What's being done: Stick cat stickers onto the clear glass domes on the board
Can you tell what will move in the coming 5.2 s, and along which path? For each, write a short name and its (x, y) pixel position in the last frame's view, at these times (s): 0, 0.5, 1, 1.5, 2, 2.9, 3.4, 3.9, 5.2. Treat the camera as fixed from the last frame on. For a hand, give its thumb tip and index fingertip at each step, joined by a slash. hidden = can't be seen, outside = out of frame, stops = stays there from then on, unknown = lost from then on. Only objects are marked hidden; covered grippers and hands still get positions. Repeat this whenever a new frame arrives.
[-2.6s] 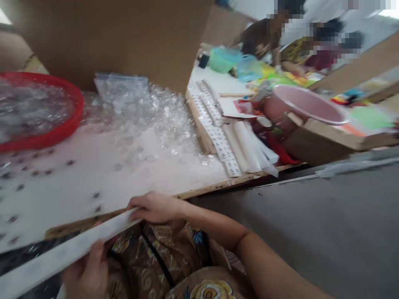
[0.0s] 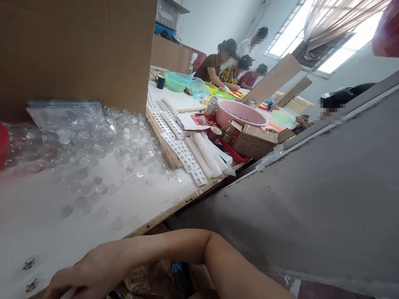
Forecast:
white cat sticker strip: (69, 294) outside outside outside outside outside outside outside outside
small cat sticker: hidden hidden hidden (103, 205) (101, 216) (104, 221) stops
right hand: outside (66, 290)/(67, 276) (71, 276)/(68, 275) (102, 206)/(108, 206) (105, 215)/(103, 216) (68, 294)/(72, 287) (91, 235)/(97, 234) (119, 225)/(122, 223) (134, 222)/(139, 221)

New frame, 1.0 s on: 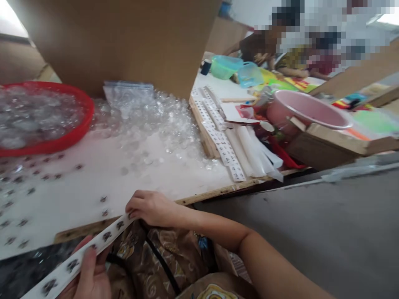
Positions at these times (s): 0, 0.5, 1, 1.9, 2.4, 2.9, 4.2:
white cat sticker strip: (78, 262) (46, 296) (53, 294) (93, 255) (74, 263) (68, 279) (93, 259)
small cat sticker: hidden (151, 172) (147, 181) (149, 185) stops
left hand: (94, 246)/(89, 241) (87, 254)/(84, 250) (91, 257)/(90, 253) (107, 245)/(103, 233) (104, 242)/(101, 238) (103, 250)/(104, 242) (121, 240)/(122, 231)
right hand: (130, 214)/(127, 213) (150, 172)/(154, 173) (150, 180)/(148, 181) (128, 225)/(129, 222) (145, 191)/(149, 192) (160, 191)/(163, 190) (173, 192)/(176, 193)

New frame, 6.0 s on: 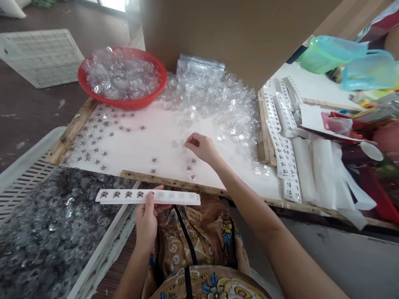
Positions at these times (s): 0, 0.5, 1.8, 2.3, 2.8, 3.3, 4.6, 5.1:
white cat sticker strip: (148, 197) (144, 196) (150, 195) (149, 195) (151, 196) (147, 196) (154, 194) (158, 195)
left hand: (151, 193)/(162, 189) (149, 193)/(158, 188) (158, 191)/(164, 189) (157, 191)/(164, 188) (157, 193)/(164, 190) (153, 192)/(161, 189) (174, 196)/(174, 206) (177, 198)/(177, 206)
right hand: (186, 145)/(187, 146) (192, 141)/(191, 135) (214, 156)/(216, 159) (206, 163)/(207, 164) (193, 162)/(192, 156) (188, 153)/(188, 156) (167, 192)/(166, 195) (170, 193)/(170, 196)

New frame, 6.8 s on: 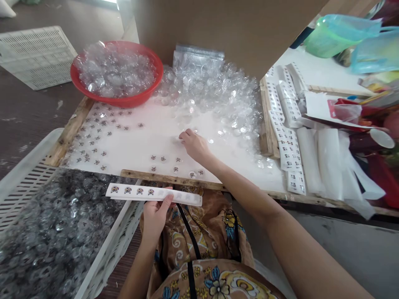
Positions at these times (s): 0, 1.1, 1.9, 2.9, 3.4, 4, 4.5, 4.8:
white cat sticker strip: (154, 194) (157, 193) (157, 194) (159, 195) (157, 195) (159, 196) (159, 193) (163, 196)
small cat sticker: (151, 193) (154, 190) (153, 192) (155, 193) (160, 194) (195, 155) (193, 160) (181, 164)
left hand: (172, 194)/(172, 189) (175, 194)/(174, 189) (175, 194)/(174, 190) (178, 196)/(177, 191) (177, 198)/(178, 203) (178, 197)/(177, 193) (177, 195)/(177, 191) (182, 198)/(181, 194)
right hand: (185, 140)/(181, 140) (194, 150)/(204, 158) (195, 150)/(193, 143) (201, 156)/(200, 156) (162, 192)/(160, 192) (194, 155)/(199, 157) (195, 159)/(196, 160) (183, 164)/(181, 159)

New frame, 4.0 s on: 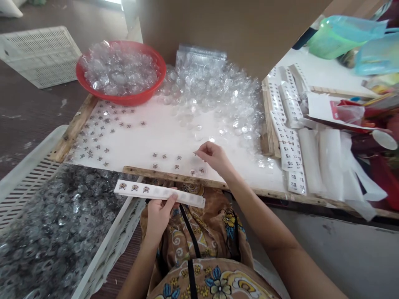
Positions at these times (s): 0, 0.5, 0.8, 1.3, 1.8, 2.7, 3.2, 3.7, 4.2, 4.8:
white cat sticker strip: (160, 193) (159, 190) (163, 193) (155, 190) (164, 192) (166, 192) (166, 193) (165, 192) (166, 194) (168, 192)
small cat sticker: (195, 153) (193, 157) (181, 162) stops
left hand: (178, 193)/(177, 190) (177, 191)/(177, 188) (181, 194)/(181, 190) (182, 197)/(179, 205) (181, 194)/(181, 191) (182, 194)/(182, 191) (183, 196)/(182, 193) stops
right hand: (194, 153)/(199, 155) (195, 157)/(197, 158) (183, 161)/(182, 157) (156, 186)/(156, 188) (201, 143)/(204, 145) (198, 152)/(196, 155) (197, 152)/(198, 153) (196, 151)/(195, 153) (196, 153)/(195, 146) (178, 164)/(176, 164)

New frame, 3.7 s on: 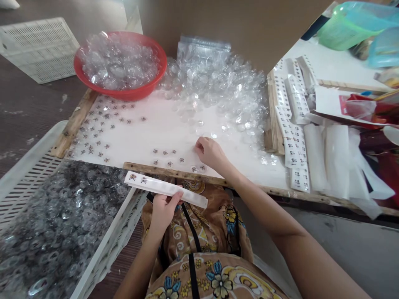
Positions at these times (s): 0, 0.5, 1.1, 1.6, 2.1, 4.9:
white cat sticker strip: (166, 189) (167, 190) (169, 189) (154, 187) (168, 190) (156, 161)
left hand: (183, 192)/(183, 189) (184, 194)/(183, 190) (184, 192)/(184, 191) (182, 199)/(184, 194) (182, 193)/(183, 194) (181, 165)/(178, 167)
right hand: (198, 148)/(196, 150) (197, 150)/(196, 143) (179, 161)/(176, 161) (153, 186)/(154, 186) (187, 133)/(190, 135) (193, 144)/(192, 131)

